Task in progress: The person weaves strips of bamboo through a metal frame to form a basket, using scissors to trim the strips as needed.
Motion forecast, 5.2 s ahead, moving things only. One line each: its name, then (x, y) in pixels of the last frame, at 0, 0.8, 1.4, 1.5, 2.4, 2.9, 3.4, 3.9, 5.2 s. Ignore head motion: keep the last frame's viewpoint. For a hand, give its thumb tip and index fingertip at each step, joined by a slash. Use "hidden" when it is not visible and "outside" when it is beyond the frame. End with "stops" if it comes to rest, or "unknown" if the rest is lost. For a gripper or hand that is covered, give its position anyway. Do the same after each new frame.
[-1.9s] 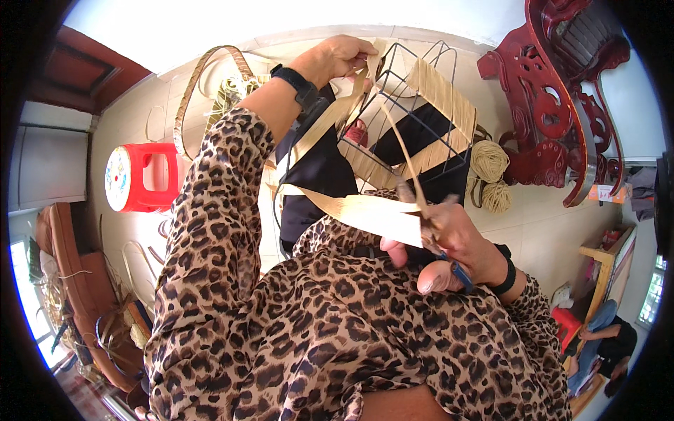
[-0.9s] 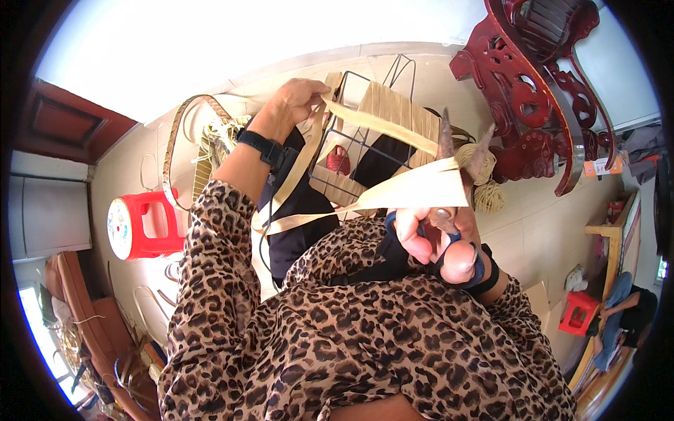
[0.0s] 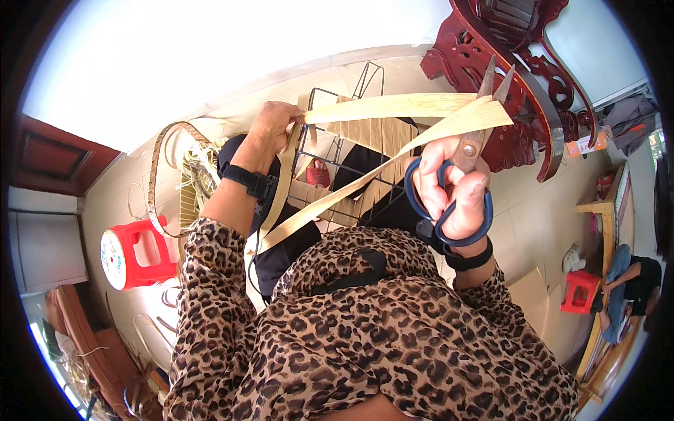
blue-handled scissors: (469, 153) (526, 95) (448, 194) (430, 200) (439, 198) (450, 196) hidden hidden hidden
partly woven black wire basket frame: (353, 158) (342, 161) (340, 158) (338, 160) (352, 190) (364, 174) (369, 176) (371, 185) (362, 192)
shorter tan bamboo strip: (463, 111) (333, 80) (239, 188) (226, 201) (212, 242) (239, 259) (279, 255) (224, 260) hidden
long tan bamboo weaving strip: (281, 189) (274, 201) (267, 211) (265, 215) (253, 267) (282, 253) (305, 254) (322, 227) (337, 229)
left hand: (307, 98)/(309, 103) (298, 114)/(298, 121) (285, 111)/(288, 120) (281, 117)/(286, 123) (274, 155)/(287, 153) (300, 141)/(313, 150) (317, 138)/(326, 143) (144, 161)/(164, 152) (255, 129)/(250, 113)
right hand: (495, 179)/(428, 159) (578, 102)/(506, 79) (445, 190)/(454, 183) (433, 198)/(442, 193) (442, 193)/(443, 187) (458, 113)/(459, 104) (328, 109)/(334, 117) (336, 110)/(339, 114) (341, 119)/(341, 119)

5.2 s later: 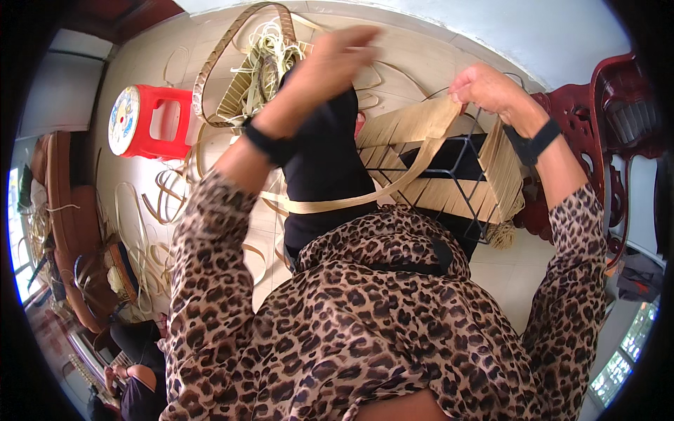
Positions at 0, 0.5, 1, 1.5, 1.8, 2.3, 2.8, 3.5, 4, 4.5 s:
partly woven black wire basket frame: (440, 166) (417, 157) (391, 149) (396, 158) (404, 147) (407, 129) (406, 127) (413, 124) (422, 127) (414, 124)
long tan bamboo weaving strip: (395, 186) (403, 231) (419, 222) (406, 221) (407, 213) (419, 206) (448, 201) (442, 207) (439, 203) (437, 195)
left hand: (381, 43)/(378, 25) (465, 108)/(463, 109) (471, 102)/(462, 99) (464, 135)/(456, 131) (467, 123)/(459, 120) (464, 95)/(457, 97) (477, 96)/(467, 98) (461, 160)/(480, 161) (467, 146)/(510, 112) (448, 152)/(506, 105)
right hand: (462, 91)/(459, 90) (468, 117)/(461, 94) (473, 104)/(463, 68) (480, 143)/(489, 117) (500, 154)/(502, 152) (470, 145)/(472, 138) (471, 173)/(463, 177) (467, 186)/(463, 187) (469, 183)/(464, 184) (470, 177)/(467, 179)

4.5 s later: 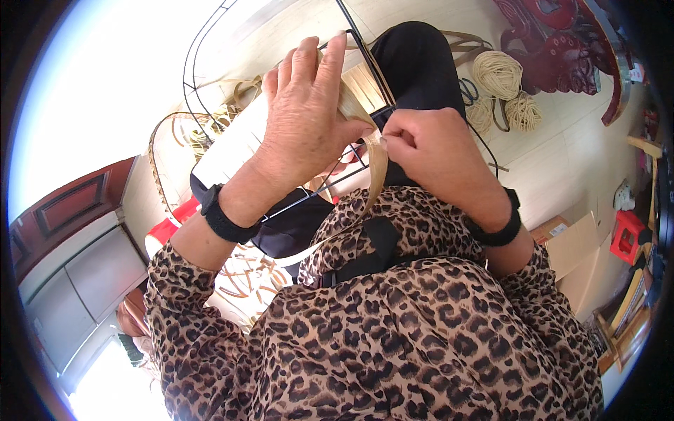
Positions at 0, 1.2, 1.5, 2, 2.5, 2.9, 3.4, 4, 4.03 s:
partly woven black wire basket frame: (295, 137) (274, 152) (279, 141) (271, 163) (283, 179) (278, 168) (278, 159) (282, 151) (283, 151)
long tan bamboo weaving strip: (377, 174) (341, 191) (347, 191) hidden hidden hidden (284, 60) (284, 16) (285, 15)
left hand: (364, 118)/(353, 26) (335, 127)/(313, 46) (345, 127)/(337, 45) (359, 130)/(388, 63) (372, 154)/(400, 86) (362, 136)/(378, 72) (354, 128)/(342, 54) (353, 110)/(337, 44) (356, 108)/(339, 44)
right hand: (403, 124)/(407, 125) (301, 86)/(289, 90) (329, 88)/(322, 91) (363, 112)/(357, 108) (381, 124)/(376, 117) (356, 101)/(352, 94) (272, 52)/(275, 53) outside/(272, 1) outside/(270, 8)

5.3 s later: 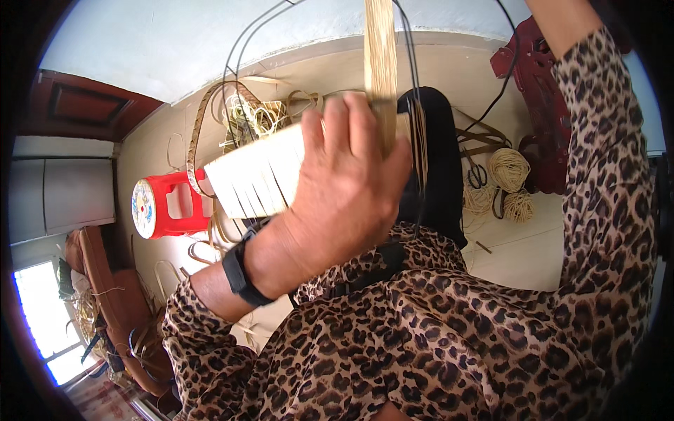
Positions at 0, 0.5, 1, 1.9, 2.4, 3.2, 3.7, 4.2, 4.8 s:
partly woven black wire basket frame: (314, 168) (318, 199) (322, 198) (315, 204) (315, 197) (313, 202) (311, 198) (311, 201) (310, 195)
long tan bamboo weaving strip: (380, 53) (403, 61) (439, 54) (333, 81) (374, 55) (377, 54) (379, 52) (534, 64) (467, 98)
left hand: (385, 161)/(395, 134) (410, 194)/(410, 173) (408, 195)/(415, 167) (423, 201)/(412, 168) (418, 186)/(412, 163) (411, 204)/(409, 169) (416, 198)/(425, 168) (408, 200)/(419, 170) (360, 185)/(398, 124)

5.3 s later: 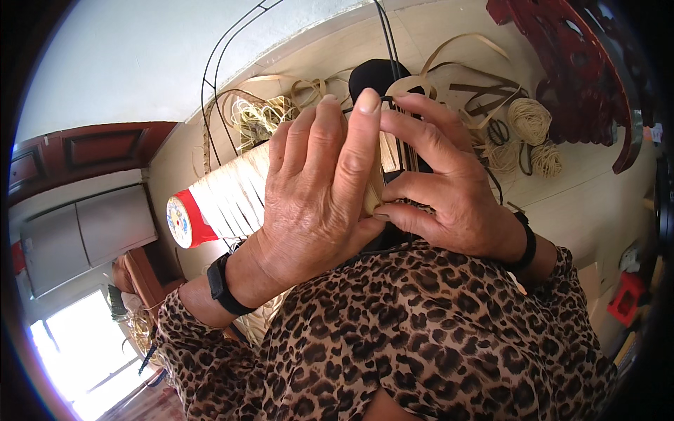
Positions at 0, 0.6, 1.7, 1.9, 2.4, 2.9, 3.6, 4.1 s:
partly woven black wire basket frame: (303, 179) (307, 184) (314, 180) (311, 179) (303, 187) (309, 190) (314, 191) (312, 183)
long tan bamboo weaving strip: (453, 44) (453, 44) (369, 156) (360, 119) (339, 93) (343, 96) (351, 95) (341, 76)
left hand: (383, 193)/(379, 86) (381, 213)/(372, 74) (371, 209)/(353, 96) (368, 211)/(360, 104) (386, 211)/(365, 101) (395, 209)/(358, 105) (400, 211)/(370, 112) (397, 201)/(363, 102)
right hand: (403, 202)/(409, 187) (416, 195)/(426, 191) (362, 135)/(368, 139) (355, 125)/(359, 126) (340, 96)/(354, 75) (336, 98)/(352, 94) (351, 94)/(355, 86) (330, 94)/(344, 89)

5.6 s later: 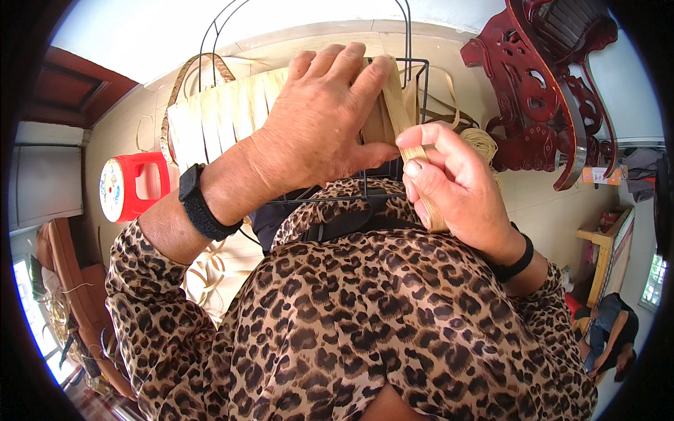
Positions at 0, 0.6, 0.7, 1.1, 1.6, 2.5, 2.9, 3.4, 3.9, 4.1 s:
long tan bamboo weaving strip: (413, 153) (402, 167) (402, 166) (393, 156) (387, 176) (366, 169) (355, 158) (355, 161) (372, 178) (373, 172)
left hand: (390, 137)/(401, 49) (362, 95)/(366, 37) (374, 59)/(370, 33) (387, 62)/(371, 70) (371, 64)/(361, 74) (361, 79)/(357, 80) (366, 181)/(386, 144) (350, 184)/(368, 159) (361, 162)/(368, 146) (366, 155)/(373, 143)
right hand: (424, 158)/(412, 136) (412, 178)/(405, 148) (410, 179)/(402, 149) (403, 167)/(395, 136) (399, 188)/(385, 152) (394, 206)/(390, 192) (388, 214)/(384, 193) (389, 217)/(380, 196) (395, 193)/(400, 182) (397, 189)/(404, 179)

